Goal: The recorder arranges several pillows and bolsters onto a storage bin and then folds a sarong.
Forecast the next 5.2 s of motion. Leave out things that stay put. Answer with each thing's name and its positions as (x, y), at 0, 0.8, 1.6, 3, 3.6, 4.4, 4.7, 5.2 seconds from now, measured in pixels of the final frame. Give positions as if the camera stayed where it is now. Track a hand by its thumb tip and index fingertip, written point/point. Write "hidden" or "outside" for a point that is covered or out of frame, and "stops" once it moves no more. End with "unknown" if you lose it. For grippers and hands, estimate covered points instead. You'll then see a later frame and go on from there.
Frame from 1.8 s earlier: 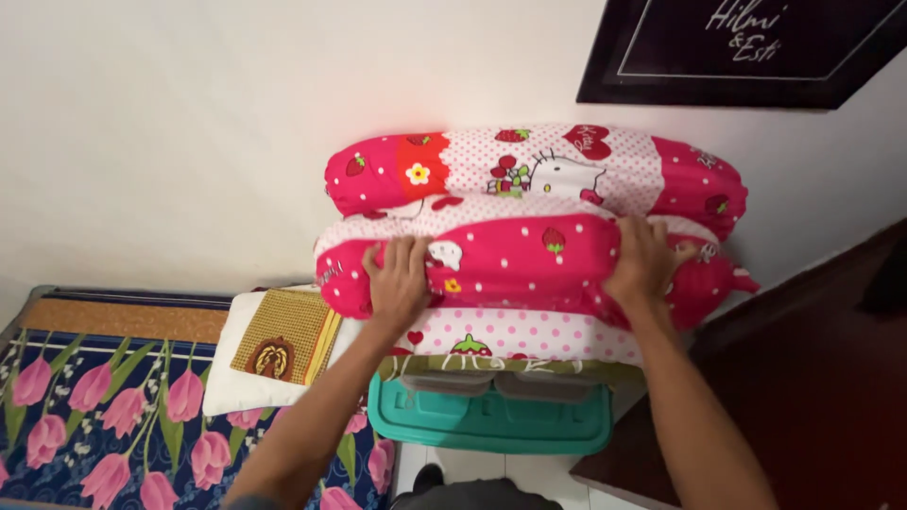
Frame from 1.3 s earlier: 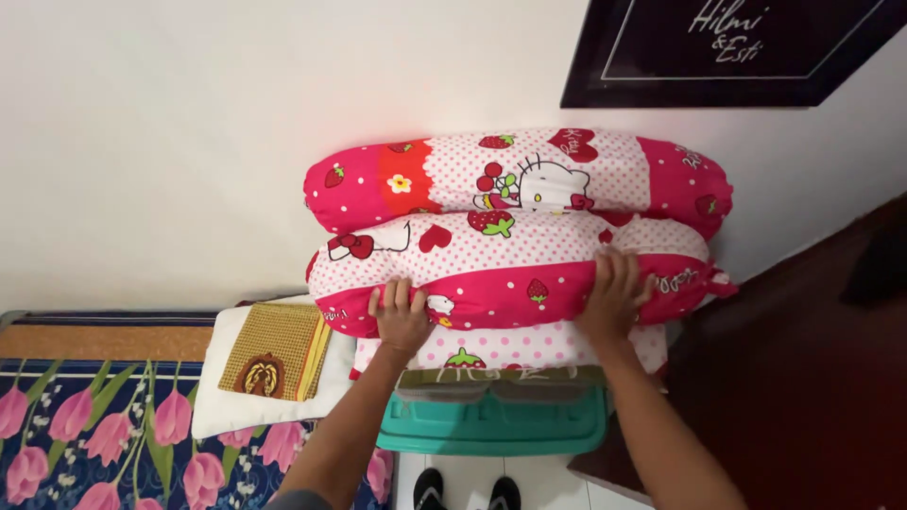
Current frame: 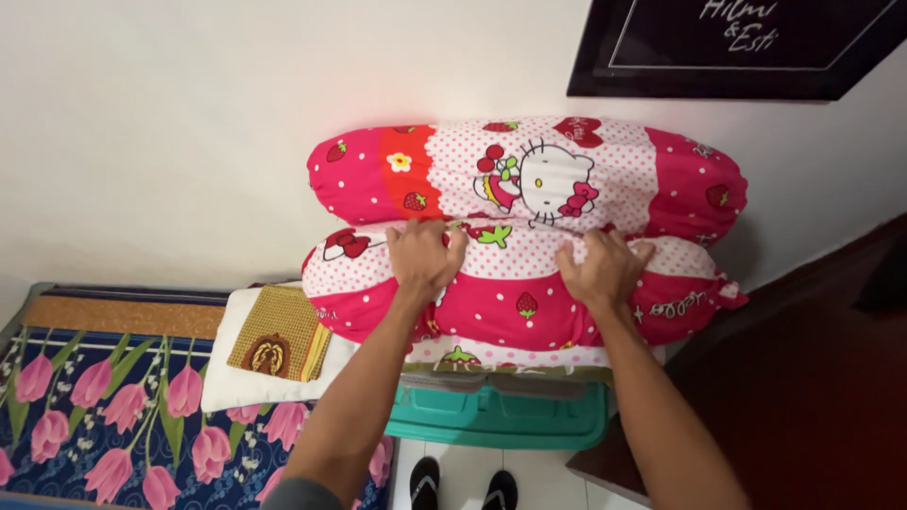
pink Hello Kitty bolster: (516, 283) (517, 283) (505, 285) (365, 368) stops
left hand: (459, 233)/(445, 235) (467, 234)/(452, 213) (436, 286)/(420, 239) outside outside outside outside outside
right hand: (568, 242)/(586, 245) (568, 235)/(581, 233) (558, 260)/(579, 225) outside outside outside outside outside

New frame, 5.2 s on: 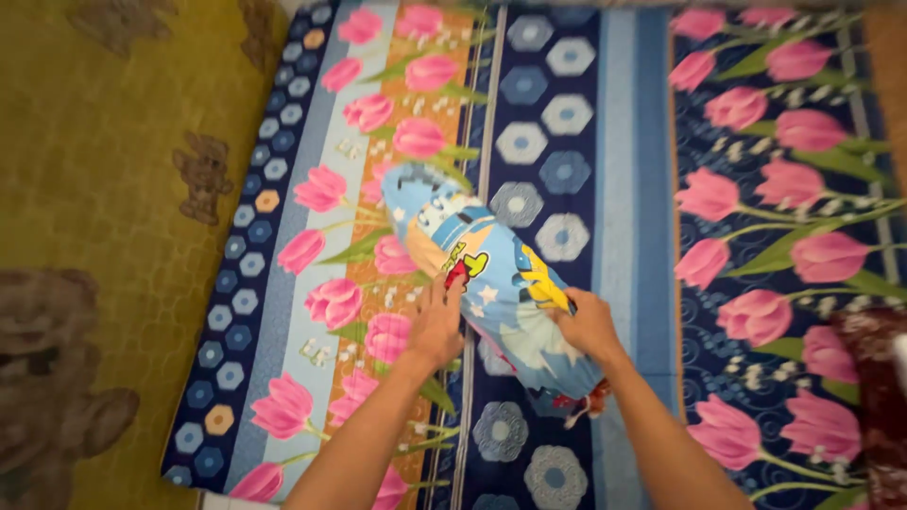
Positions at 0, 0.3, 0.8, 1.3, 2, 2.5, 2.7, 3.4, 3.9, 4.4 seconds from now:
blue cartoon bus bolster: (489, 280) (657, 393) outside outside outside hidden hidden outside outside outside
left hand: (455, 333)/(459, 277) (520, 384)/(501, 294) (746, 496)/(759, 411) outside outside outside outside outside outside outside
right hand: (548, 312)/(554, 301) (705, 365)/(703, 342) unknown

